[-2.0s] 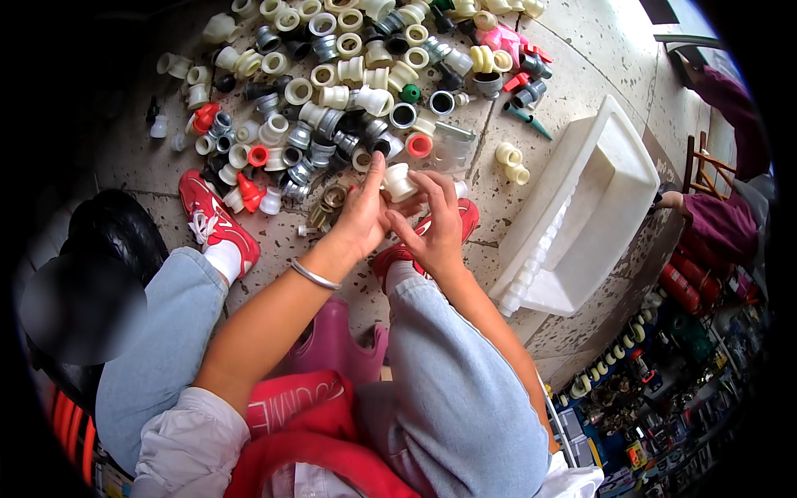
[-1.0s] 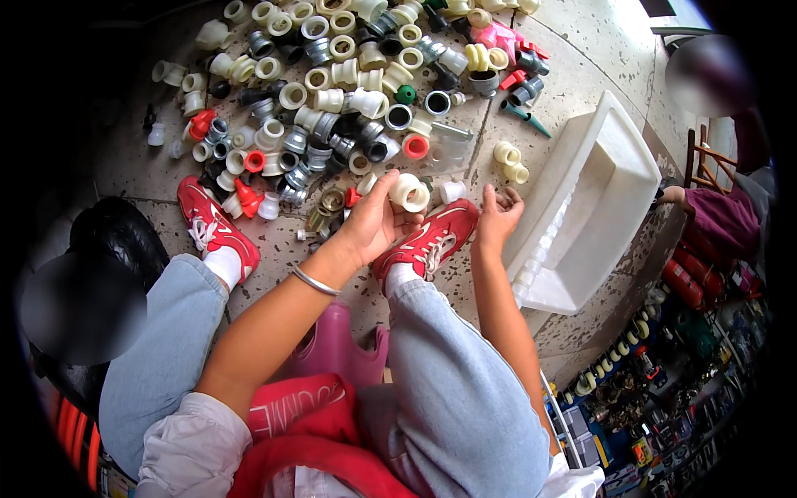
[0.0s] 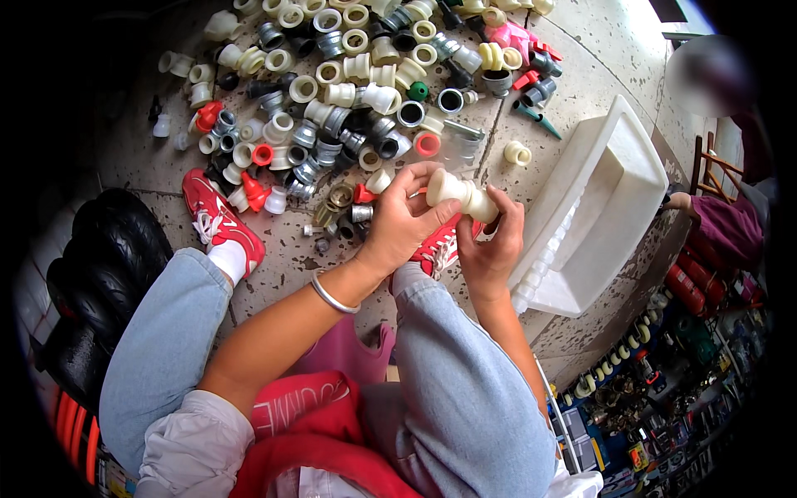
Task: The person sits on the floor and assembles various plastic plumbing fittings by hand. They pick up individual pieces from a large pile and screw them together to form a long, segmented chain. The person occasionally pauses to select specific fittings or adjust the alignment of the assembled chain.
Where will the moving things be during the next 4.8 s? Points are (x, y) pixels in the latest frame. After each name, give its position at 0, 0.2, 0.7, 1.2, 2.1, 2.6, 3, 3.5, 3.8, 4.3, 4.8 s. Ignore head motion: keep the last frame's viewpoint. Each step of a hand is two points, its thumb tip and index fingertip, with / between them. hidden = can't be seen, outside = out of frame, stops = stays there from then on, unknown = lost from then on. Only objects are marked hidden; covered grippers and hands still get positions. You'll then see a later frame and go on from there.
cream plastic reducer fitting: (448, 190) (448, 192) (438, 193) (453, 216) (511, 166) stops
cream plastic reducer fitting: (481, 205) (482, 207) (522, 189) (534, 166) stops
cream plastic reducer fitting: (379, 182) (379, 182) (379, 182) (379, 182) (439, 193) (525, 181) stops
cream plastic reducer fitting: (370, 159) (370, 159) (370, 159) (370, 159) (370, 159) (374, 166) (434, 204) (520, 201) (505, 211) stops
cream plastic reducer fitting: (432, 124) (432, 124) (432, 124) (432, 124) (432, 124) (432, 124) (432, 124) (432, 124) (432, 124) (444, 139) (492, 237)
left hand: (456, 203)/(438, 168) (461, 208)/(443, 171) (446, 196)/(445, 186) (453, 214)/(456, 212) (403, 188)/(401, 179) (378, 192)/(378, 184) (415, 219)/(415, 210) (415, 247)/(424, 236) (386, 212)/(389, 201) (398, 190)/(398, 157) (403, 168)/(389, 153)
right hand: (467, 215)/(491, 187) (468, 217)/(493, 189) (510, 185)/(528, 183) (451, 228)/(461, 200) (440, 202)/(460, 185) (508, 192)/(525, 193) (427, 221)/(438, 185) (512, 199)/(531, 201) (459, 162)/(473, 143) (442, 152)/(460, 131) (492, 238)/(498, 240)

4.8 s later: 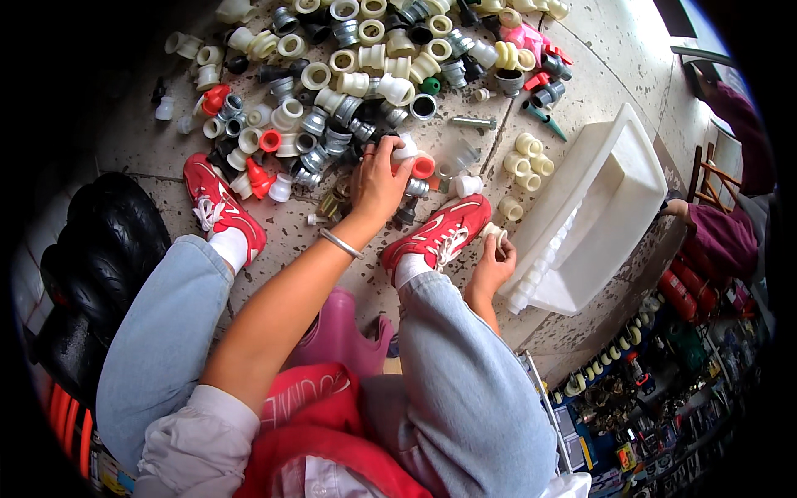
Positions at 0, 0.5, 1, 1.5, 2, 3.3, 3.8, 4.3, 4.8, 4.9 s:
white plastic adapter: (467, 186) (467, 186) (467, 186) (467, 186) (467, 186) (474, 212) (500, 186) (488, 180) stops
white plastic adapter: (405, 148) (413, 138) (415, 137) (492, 209) (498, 206) hidden hidden (506, 210) stops
cream plastic reducer fitting: (243, 184) (243, 184) (243, 184) (243, 184) (243, 184) hidden (241, 184) (255, 183) (268, 193) (271, 184)
red threaded plastic fitting: (422, 167) (422, 167) (422, 167) (422, 167) (422, 170) (381, 167) stops
left hand: (411, 162)/(398, 146) (414, 160)/(402, 143) (393, 186)/(391, 165) (391, 178)/(391, 159) (396, 182)/(398, 164) (267, 201)/(267, 182) (249, 192)/(249, 178) (252, 202)/(250, 173) (255, 199)/(266, 181) (256, 192)/(269, 173)
right hand: (494, 235)/(499, 237) (506, 211)/(515, 209) (414, 150)/(431, 129) (477, 210)/(496, 210) (488, 206)/(506, 207) (479, 212)/(494, 206) (502, 194)/(522, 187) (314, 212)/(284, 199) (299, 213)/(291, 186) (301, 205)/(295, 188)

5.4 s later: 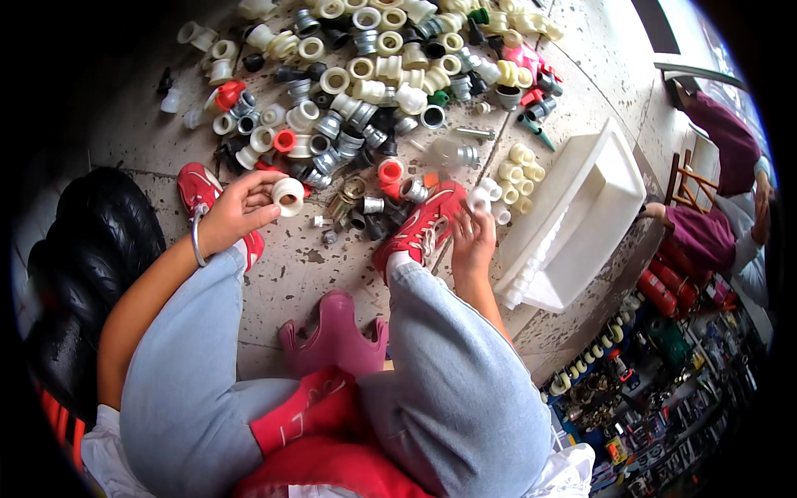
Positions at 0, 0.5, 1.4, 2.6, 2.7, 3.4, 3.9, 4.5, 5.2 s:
cream plastic reducer fitting: (288, 197) (304, 196) hidden (480, 216) (480, 216) (480, 216) (480, 216) hidden hidden
cream plastic reducer fitting: (248, 157) (248, 157) (251, 156) (253, 161) (257, 161) (272, 164) (322, 178) (519, 154) hidden
cream plastic reducer fitting: hidden hidden hidden hidden hidden (317, 159) (354, 188) (506, 150) hidden
left hand: (277, 211)/(286, 180) (296, 211)/(306, 179) (251, 174)/(247, 160) (263, 175)/(258, 147) (262, 175)/(259, 147) (279, 191)/(277, 144) (303, 206)/(312, 157) (292, 215)/(298, 197) (234, 191)/(231, 163)
right hand: (479, 212)/(477, 203) (488, 216)/(484, 214) (483, 212)/(490, 215) (315, 163)/(316, 139) (317, 161)/(316, 137) (308, 180)/(324, 126) (343, 195)/(344, 154) (508, 153)/(529, 151) (462, 163)/(466, 140)

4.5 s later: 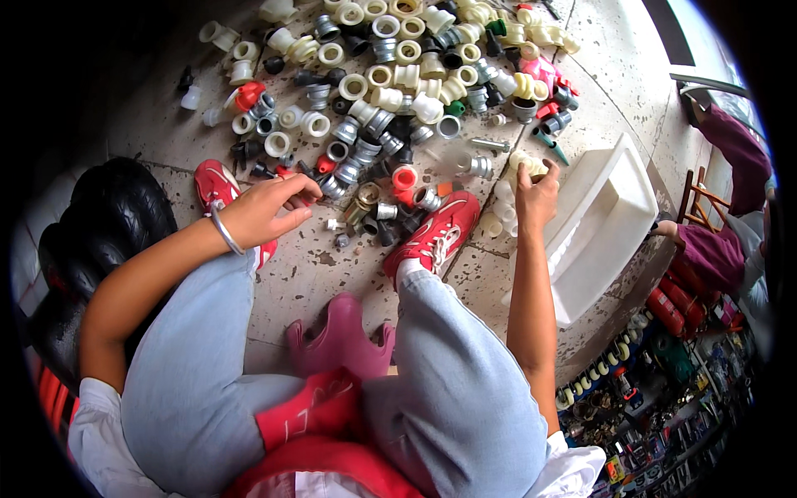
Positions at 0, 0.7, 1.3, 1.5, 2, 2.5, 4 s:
cream plastic reducer fitting: (276, 144) (276, 144) (275, 146) (278, 138) (406, 159) hidden hidden
left hand: (307, 217)/(313, 200) (250, 190)/(248, 163) (272, 154)/(277, 147) (283, 152)/(285, 144) (312, 183)/(318, 177) (296, 177)/(297, 151) (214, 36)/(206, 24)
right hand: (522, 166)/(543, 164) (476, 174)/(481, 151) (425, 172)/(428, 151) (390, 183)/(393, 161) (414, 173)/(425, 150) (457, 196)/(460, 172) (249, 11)/(247, 4)

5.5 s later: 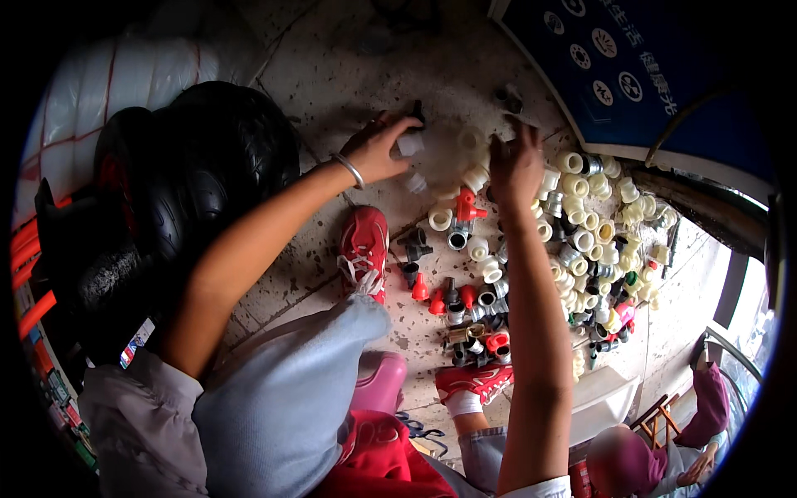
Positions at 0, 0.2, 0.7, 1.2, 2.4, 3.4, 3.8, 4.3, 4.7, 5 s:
translucent white adapter: (410, 143) (420, 143) (438, 158) (485, 230) (526, 374) (526, 374) (526, 374) (526, 374) hidden hidden
wide cream plastic fitting: (471, 139) (475, 141) (506, 190) (523, 281) (492, 392) (460, 371) (482, 378) (526, 405) (528, 367) (534, 367)
left hand: (407, 151)/(419, 120) (419, 156)/(433, 126) (435, 174)/(455, 119) (483, 271)/(512, 209) (455, 359)/(475, 344) (443, 354)/(459, 337) (441, 351)/(458, 336) (441, 350)/(457, 336) (405, 306)/(403, 296) (405, 263)/(417, 253)
right hand: (490, 136)/(508, 115) (472, 152)/(486, 128) (527, 205)/(512, 171) (499, 276)/(514, 253) (508, 388)/(508, 389) (452, 371)/(450, 377) (481, 380)/(489, 376) (521, 412)/(530, 390) (522, 369)/(536, 365) (529, 370)/(544, 367)

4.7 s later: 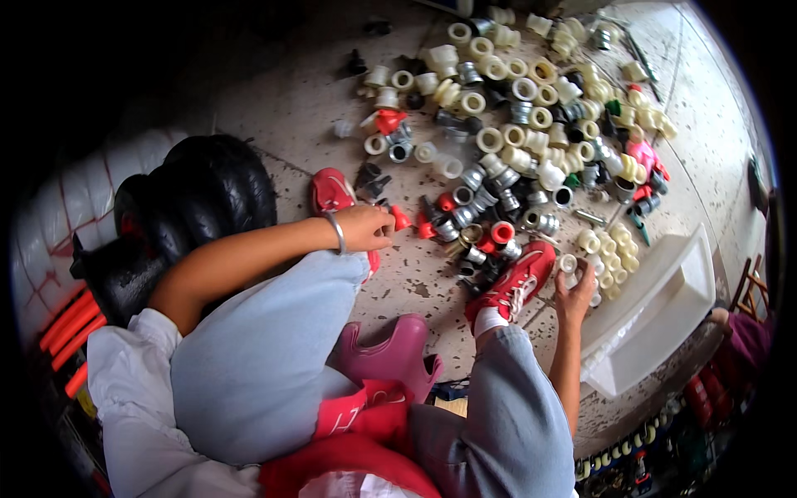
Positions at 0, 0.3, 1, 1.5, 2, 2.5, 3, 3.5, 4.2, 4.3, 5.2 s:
translucent white adapter: (450, 166) (450, 166) (450, 166) (450, 166) (437, 163) (431, 208) (429, 229) (448, 193) (433, 164) (434, 167) (440, 196)
long chain of white fittings: (617, 335) (617, 335) (617, 335) (617, 335) (617, 335) (617, 335) (617, 335) (687, 290) (507, 245) (509, 245) (523, 263)
left hand: (388, 244)/(384, 236) (376, 206)/(380, 192) (404, 226)/(415, 225) (412, 196)/(410, 184) (431, 174)/(437, 151) (434, 216)/(440, 199) (423, 224)/(429, 221) (437, 189)/(455, 176) (431, 167)/(447, 150) (436, 178)/(448, 154) (444, 192)/(456, 185)
right hand: (563, 272)/(577, 260) (574, 271)/(587, 259) (527, 265)/(530, 249) (499, 250)/(499, 236) (483, 264)/(485, 247) (524, 256)/(529, 248) (640, 311)/(646, 318) (657, 306)/(668, 300) (525, 313)/(543, 262) (527, 312)/(545, 260) (541, 309)/(554, 263)

